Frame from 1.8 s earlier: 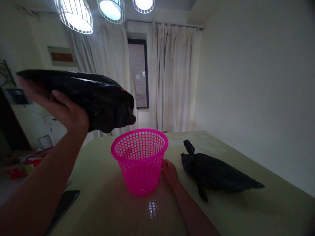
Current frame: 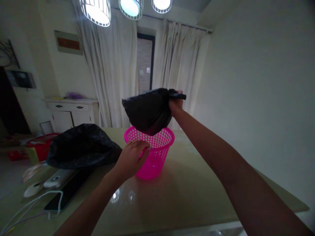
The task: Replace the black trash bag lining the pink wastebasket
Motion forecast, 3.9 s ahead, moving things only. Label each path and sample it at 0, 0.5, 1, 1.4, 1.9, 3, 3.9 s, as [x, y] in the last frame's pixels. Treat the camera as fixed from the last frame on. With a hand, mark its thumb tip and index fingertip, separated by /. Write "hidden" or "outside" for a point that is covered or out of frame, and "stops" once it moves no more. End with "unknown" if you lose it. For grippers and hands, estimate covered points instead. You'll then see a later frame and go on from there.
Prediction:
black trash bag with rubbish: [150, 111] [152, 140] [151, 138] [151, 138] [150, 137] [147, 154] [148, 144]
left hand: [149, 147]/[150, 149] [148, 129]/[149, 127] [141, 124]/[142, 125] [141, 127]/[141, 127] [119, 119]/[122, 118] [107, 132]/[108, 134] [131, 131]/[129, 128]
right hand: [167, 95]/[171, 93] [157, 129]/[155, 128] [165, 131]/[163, 127] [167, 128]/[164, 129] [177, 131]/[169, 129] [183, 158]/[188, 162] [168, 139]/[169, 135]

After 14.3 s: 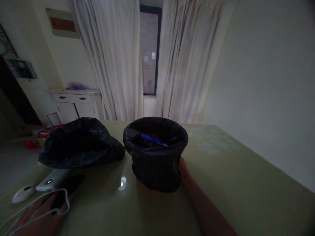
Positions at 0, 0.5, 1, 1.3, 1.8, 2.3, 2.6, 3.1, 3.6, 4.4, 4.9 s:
black trash bag with rubbish: [156, 152] [156, 152] [164, 144] [160, 143] [146, 140] [150, 124] [154, 129] [158, 127] [158, 125] [144, 135] [151, 143]
right hand: [169, 156]/[168, 154] [184, 143]/[178, 146] [190, 121]/[191, 114] [163, 128]/[162, 124] [122, 124]/[124, 119] [163, 74]/[165, 68] [192, 88]/[196, 82] [198, 101]/[199, 96] [201, 108]/[199, 103] [144, 112]/[141, 100] [119, 135]/[116, 130]

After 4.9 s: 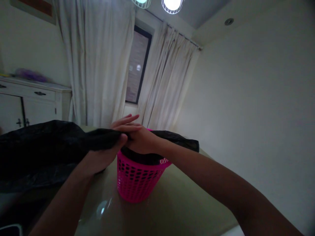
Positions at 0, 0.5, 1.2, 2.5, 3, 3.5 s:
black trash bag with rubbish: [145, 151] [148, 144] [142, 149] [141, 153] [133, 151] [132, 156]
right hand: [119, 142]/[115, 137] [180, 117]/[176, 114] [131, 148]/[129, 142] [132, 146]/[137, 137] [152, 149]/[150, 156] [135, 150]/[134, 146]

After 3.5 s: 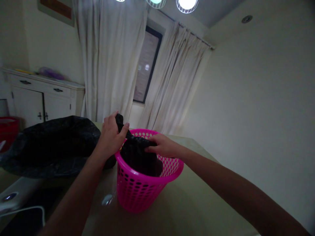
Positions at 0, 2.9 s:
open black trash bag: [53, 147] [156, 143]
black trash bag with rubbish: [140, 156] [217, 182]
left hand: [127, 123]/[118, 111] [123, 150]/[116, 135]
right hand: [144, 150]/[144, 146] [186, 150]/[182, 150]

